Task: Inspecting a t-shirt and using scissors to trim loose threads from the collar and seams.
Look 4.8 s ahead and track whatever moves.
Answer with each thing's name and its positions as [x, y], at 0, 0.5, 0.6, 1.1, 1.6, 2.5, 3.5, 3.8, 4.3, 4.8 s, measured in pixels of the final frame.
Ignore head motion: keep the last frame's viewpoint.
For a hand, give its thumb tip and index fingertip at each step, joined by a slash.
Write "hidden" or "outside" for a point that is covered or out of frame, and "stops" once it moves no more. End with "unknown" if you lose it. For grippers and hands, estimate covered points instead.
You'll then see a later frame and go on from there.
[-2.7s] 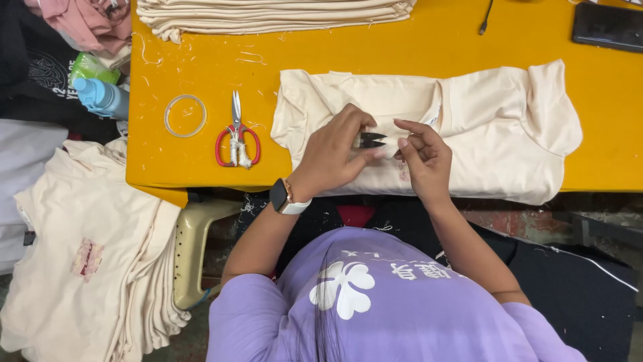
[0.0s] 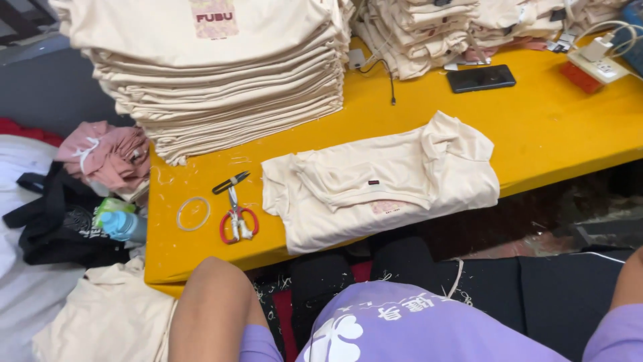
black thread snips: [230, 182] [230, 182] [230, 182] [230, 182] [228, 189] [357, 181] [372, 190] stops
left hand: [374, 190]/[366, 187] [310, 201]/[316, 196] [320, 212]/[330, 203] [237, 220]/[246, 202] [232, 196]/[220, 190] [360, 181]/[354, 183] [369, 192]/[365, 190] [371, 191]/[367, 190] [367, 193]/[363, 193] [366, 191]/[362, 192]

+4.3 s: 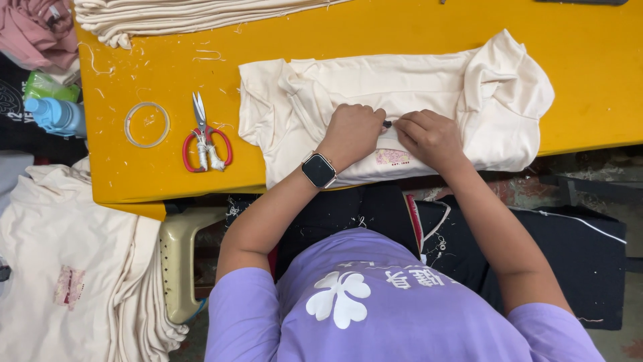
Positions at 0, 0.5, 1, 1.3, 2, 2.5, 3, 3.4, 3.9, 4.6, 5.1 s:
black thread snips: [385, 124] [385, 123] [384, 124] [384, 122] [385, 123] [386, 121] [387, 123] [374, 116] [351, 98] [205, 100] [204, 109]
left hand: [381, 127]/[375, 124] [380, 124]/[374, 124] [381, 123]/[372, 124] [381, 123]/[374, 121] [382, 122]/[375, 120] [382, 124]/[378, 119] [384, 124]/[378, 120] [375, 120]/[366, 117] [356, 107]/[355, 99] [212, 107]/[197, 94] [308, 159]/[305, 134]
right hand: [399, 123]/[398, 126] [397, 123]/[396, 126] [397, 122]/[396, 125] [397, 122]/[397, 124] [397, 121]/[397, 124] [398, 121]/[397, 124] [398, 121]/[397, 122] [398, 123]/[397, 126] [438, 110]/[441, 107] [468, 107]/[490, 85] [450, 159]/[458, 148]

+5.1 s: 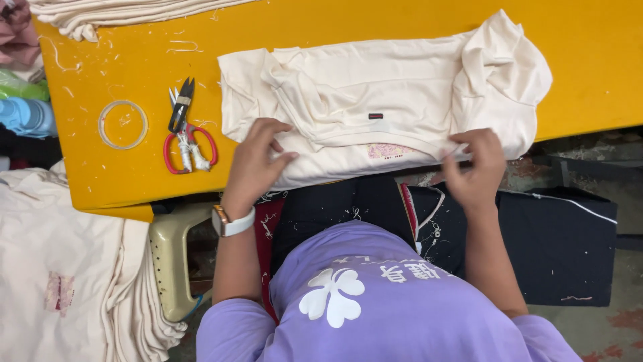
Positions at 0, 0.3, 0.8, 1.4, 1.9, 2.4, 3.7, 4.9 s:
black thread snips: [182, 105] [182, 105] [182, 105] [182, 105] [182, 105] [182, 105] [182, 105] [417, 105]
left hand: [295, 155]/[290, 129] [316, 159]/[307, 126] [295, 125]/[298, 129] [293, 133]/[299, 118] [291, 104]/[301, 94] [293, 108]/[299, 93] [302, 124]/[297, 101] [416, 121]/[412, 106]
right hand: [443, 150]/[451, 138] [436, 156]/[443, 143] [438, 147]/[447, 145] [476, 130]/[481, 119] [485, 110]/[478, 90] [467, 92]/[458, 92] [429, 126]/[435, 110] [428, 132]/[435, 121]

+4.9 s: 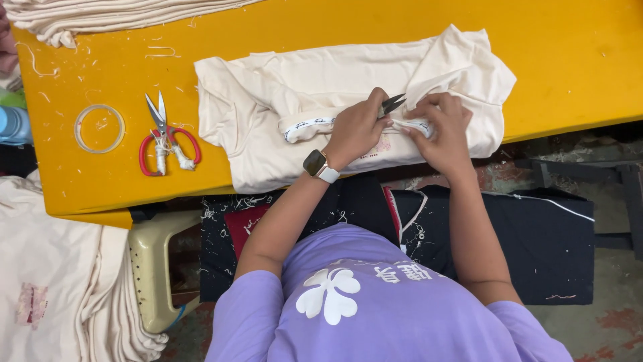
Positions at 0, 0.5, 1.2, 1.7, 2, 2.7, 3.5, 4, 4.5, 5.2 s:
black thread snips: [389, 106] [391, 103] [385, 105] [385, 106] [386, 112] [401, 114] [392, 112] [387, 104] [389, 105] [385, 113]
right hand: [402, 131]/[408, 120] [407, 113]/[406, 115] [412, 108]/[415, 111] [405, 114]/[408, 114] [411, 110]/[413, 111] [412, 107]/[415, 109] [415, 112]/[415, 116] [447, 108]/[435, 109] [491, 317]/[464, 329] [424, 141]/[434, 126]

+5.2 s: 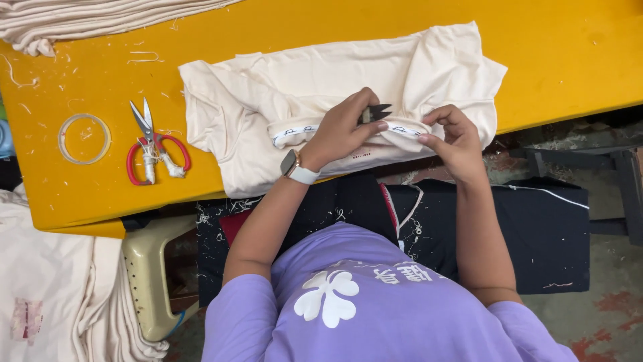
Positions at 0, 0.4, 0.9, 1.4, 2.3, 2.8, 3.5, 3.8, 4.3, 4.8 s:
cream FUBU t-shirt: [347, 109] [344, 109] [349, 109] [355, 113] [359, 116] [355, 114] [358, 118] [354, 117] stops
black thread snips: [374, 113] [357, 120] [384, 182] [326, 69] [158, 97] [146, 114] stops
left hand: [387, 125]/[377, 110] [377, 133]/[364, 117] [373, 176]/[390, 165] [314, 70]/[326, 61] [173, 104]/[167, 105] [292, 131]/[276, 130] [283, 155]/[272, 139] [235, 102]/[231, 111] [220, 105]/[227, 111] [206, 102]/[231, 99]
right hand: [416, 138]/[426, 122] [427, 127]/[427, 113] [406, 100]/[417, 95] [402, 147]/[382, 140] [438, 98]/[376, 103] [466, 87]/[481, 70] [322, 142]/[323, 141] [325, 132]/[326, 135] [287, 162]/[288, 151] [301, 170]/[317, 168]

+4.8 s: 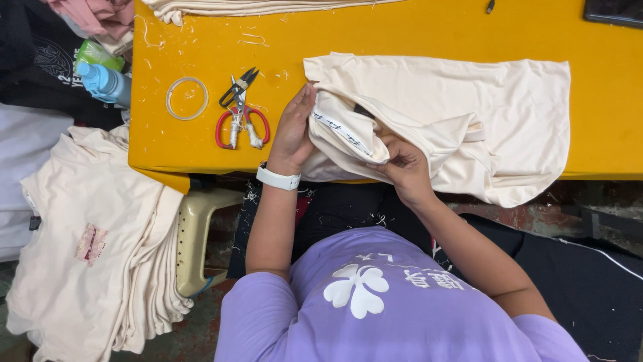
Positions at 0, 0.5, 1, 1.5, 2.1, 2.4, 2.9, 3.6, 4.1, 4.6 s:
cream FUBU t-shirt: [432, 127] [429, 127] [428, 157] [458, 137] [437, 122] [441, 116] [440, 120] [439, 117] [448, 111] [450, 116]
left hand: [306, 84]/[325, 86] [325, 106]/[342, 93] [311, 184]/[295, 161] [361, 84]/[346, 49] [361, 34]/[358, 28] [360, 31]/[352, 23] [352, 26]/[346, 25] [374, 45]/[369, 48] [378, 114]/[380, 94] [341, 101]/[351, 91]
right hand: [368, 164]/[383, 165] [404, 164]/[423, 126] [473, 265]/[484, 241] [637, 90]/outside [492, 37]/[493, 35] [498, 35]/[502, 26] [497, 47]/[508, 32] [498, 46]/[507, 28] [395, 97]/[409, 71] [397, 125]/[409, 89]

